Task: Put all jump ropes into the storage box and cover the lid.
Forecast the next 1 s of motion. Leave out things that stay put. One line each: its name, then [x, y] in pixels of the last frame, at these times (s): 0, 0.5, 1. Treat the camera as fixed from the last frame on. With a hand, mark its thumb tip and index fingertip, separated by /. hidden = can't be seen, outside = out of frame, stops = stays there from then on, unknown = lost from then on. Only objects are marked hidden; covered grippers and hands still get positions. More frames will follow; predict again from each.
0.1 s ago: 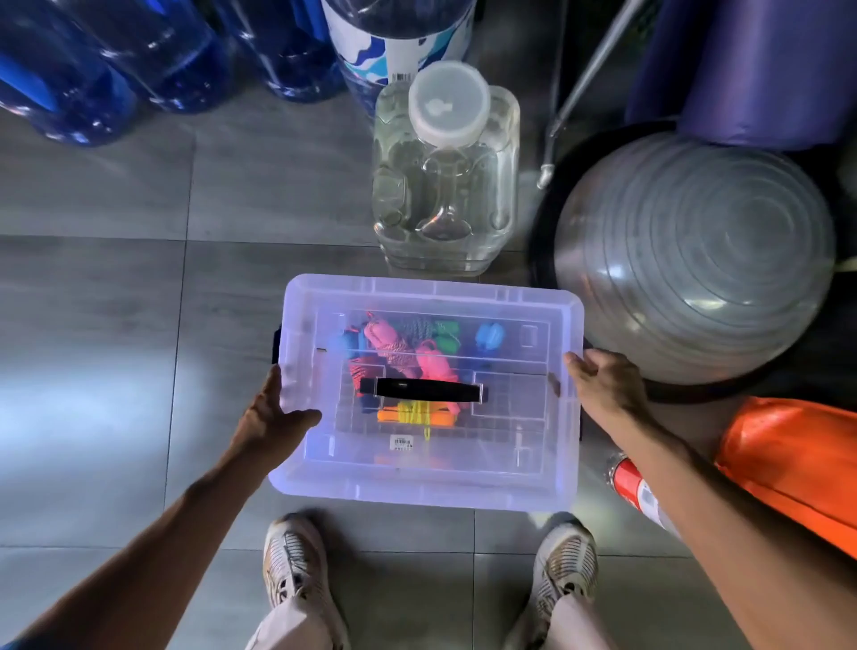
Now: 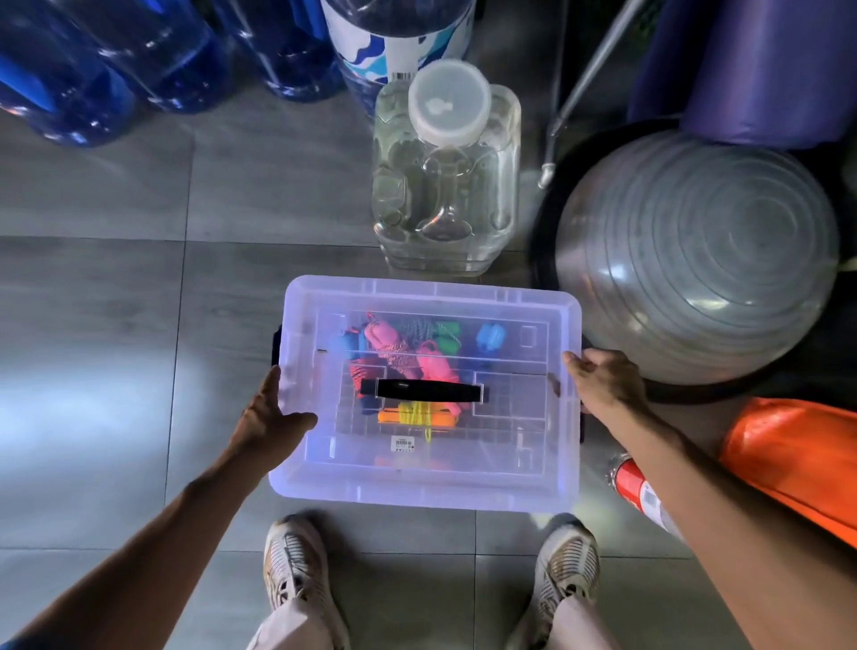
left hand: [320, 415]/[283, 366] [301, 395]/[261, 369] [301, 398]/[274, 396]
right hand: [567, 351]/[581, 381] [544, 397]/[549, 387] [545, 380]/[583, 388]

